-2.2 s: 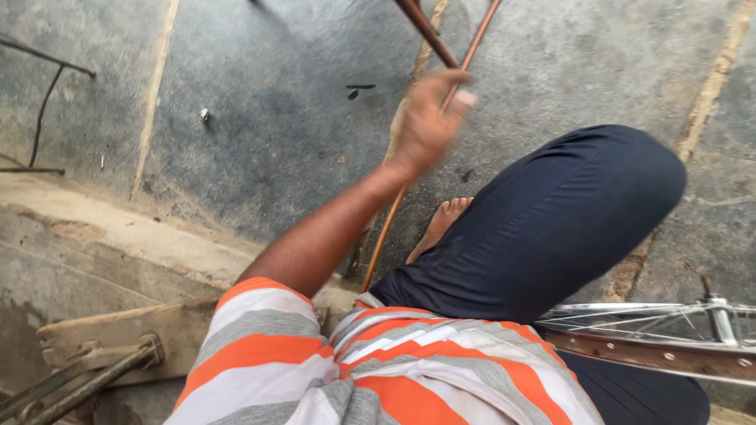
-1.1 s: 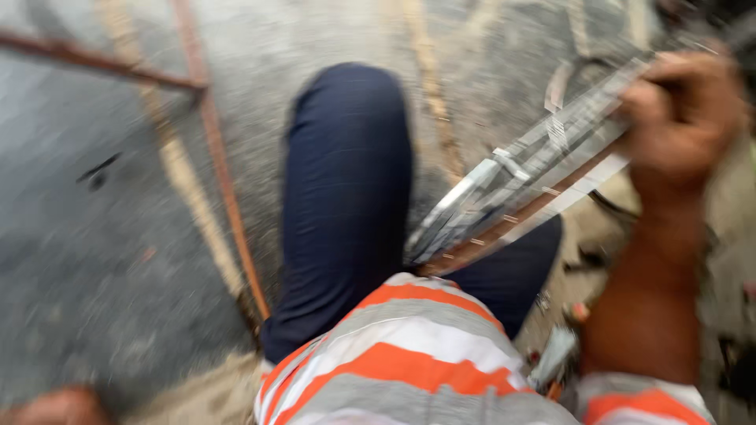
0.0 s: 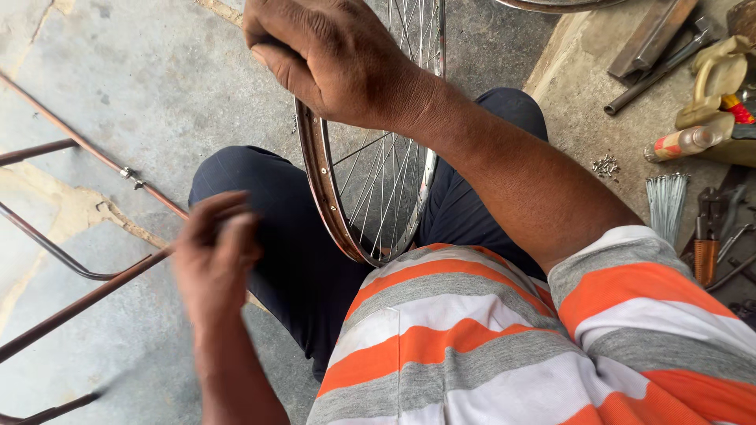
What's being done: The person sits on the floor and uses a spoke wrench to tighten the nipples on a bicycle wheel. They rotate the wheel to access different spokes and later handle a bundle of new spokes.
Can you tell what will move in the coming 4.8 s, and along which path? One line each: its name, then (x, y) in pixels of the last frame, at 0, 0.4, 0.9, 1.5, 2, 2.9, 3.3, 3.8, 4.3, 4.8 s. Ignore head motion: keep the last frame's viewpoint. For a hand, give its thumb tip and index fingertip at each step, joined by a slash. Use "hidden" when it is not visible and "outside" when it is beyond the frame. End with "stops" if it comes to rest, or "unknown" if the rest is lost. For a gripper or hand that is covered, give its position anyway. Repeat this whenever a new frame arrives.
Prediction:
spoked bicycle wheel: (376, 118) (387, 106) (381, 94) (367, 102) (414, 85) (381, 103) (406, 108) (418, 111) (402, 105) (401, 104)
left hand: (246, 225)/(242, 207) (358, 209)/(349, 192) (298, 139)/(336, 145) (336, 142)/(343, 110) (376, 104)/(375, 66) (389, 132)/(373, 67) (406, 86)/(433, 61) (504, 55)/(498, 47) (526, 85)/(528, 72) (529, 91)/(531, 83)
right hand: (272, 49)/(277, 51) (276, 63)/(280, 60) (279, 56)/(280, 53) (502, 69)/(503, 67) (606, 225)/(611, 221) (617, 170)/(627, 169) (623, 60)/(632, 27) (636, 26)/(634, 9) (579, 61)/(577, 48) (584, 68)/(583, 57)

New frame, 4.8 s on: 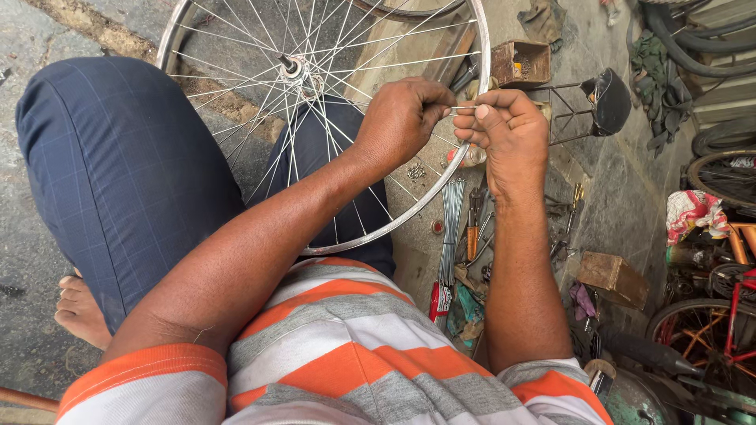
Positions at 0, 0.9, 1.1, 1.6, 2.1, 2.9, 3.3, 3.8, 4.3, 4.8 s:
spoked bicycle wheel: (319, 85) (316, 82) (315, 80) (318, 71) (321, 63) (317, 77) (311, 75) (319, 83) (325, 80) (336, 73)
left hand: (448, 111)/(449, 105) (451, 105)/(446, 102) (451, 106)/(447, 101) (453, 106)/(451, 99) (452, 105)/(453, 97) (446, 114)/(442, 110) (441, 119)/(435, 114) (433, 124)/(427, 118) (435, 123)/(430, 117) (404, 145)/(405, 142)
right hand: (481, 105)/(481, 97) (486, 103)/(485, 100) (485, 104)/(489, 101) (488, 93)/(492, 105) (487, 93)/(487, 115) (482, 96)/(477, 86) (470, 114)/(473, 95) (460, 112)/(461, 100) (473, 130)/(482, 111) (428, 187)/(431, 183)

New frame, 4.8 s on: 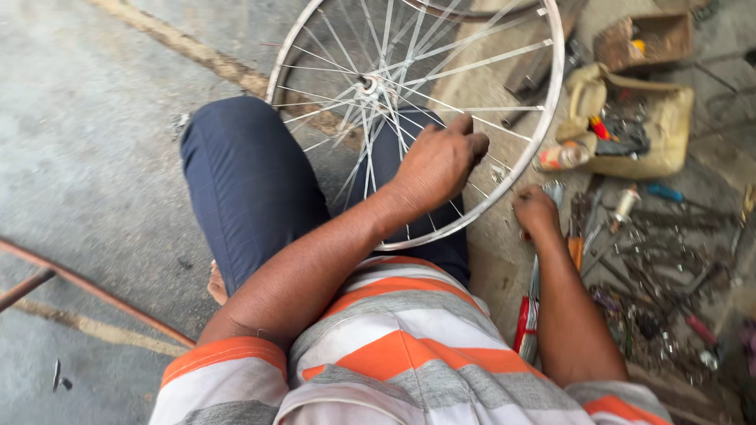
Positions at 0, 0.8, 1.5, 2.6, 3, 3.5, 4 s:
spoked bicycle wheel: (404, 100) (411, 101) (411, 102) (420, 89) (416, 86) (422, 97) (363, 120)
single wheel spoke: hidden hidden hidden (420, 123) (367, 100) (343, 101) (275, 76)
left hand: (472, 160)/(473, 156) (458, 160)/(453, 161) (369, 115)/(353, 90) (379, 124)/(355, 125) (383, 120)/(354, 132) (319, 89)/(322, 91) (222, 46)/(223, 41)
right hand: (517, 199)/(521, 194) (464, 175)/(465, 160) (484, 159)/(475, 159) (468, 103)/(459, 107) (405, 97)/(398, 103) (431, 103)/(413, 114) (480, 163)/(461, 152)

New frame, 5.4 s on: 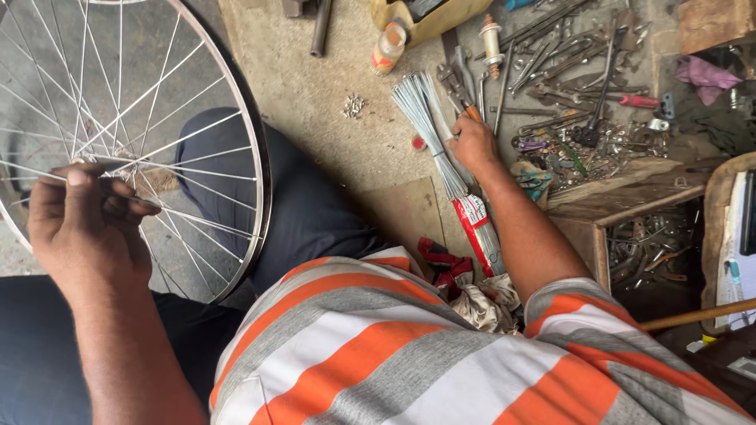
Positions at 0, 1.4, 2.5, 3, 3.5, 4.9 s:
single wheel spoke: (148, 204) (228, 244) hidden hidden hidden hidden
handful of new spokes: hidden (290, 157) (198, 240) (198, 237) (202, 232) (211, 228)
left hand: (78, 180)/(87, 183) (189, 177)/(214, 162) (132, 189)/(143, 186) (127, 192)/(142, 186) (131, 195)/(143, 186) (157, 198)/(168, 191)
right hand: (449, 141)/(456, 130) (286, 156)/(272, 145) (222, 276)/(217, 266) (223, 271)/(216, 265) (231, 267)/(227, 261) (237, 267)/(231, 260)

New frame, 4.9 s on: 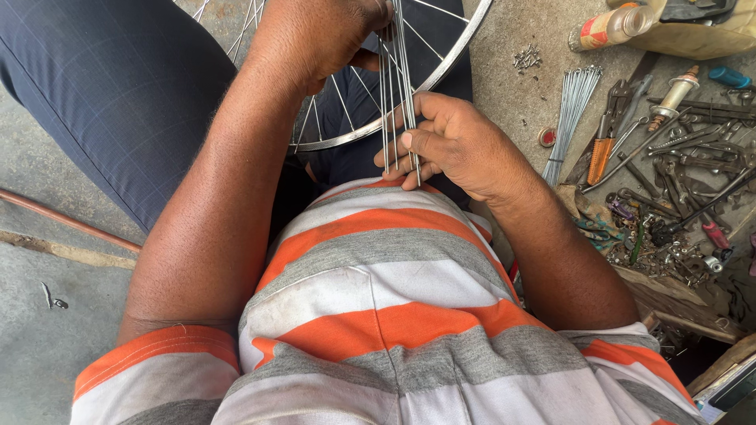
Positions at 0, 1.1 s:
left hand: (374, 13)/(376, 16) (410, 10)/outside

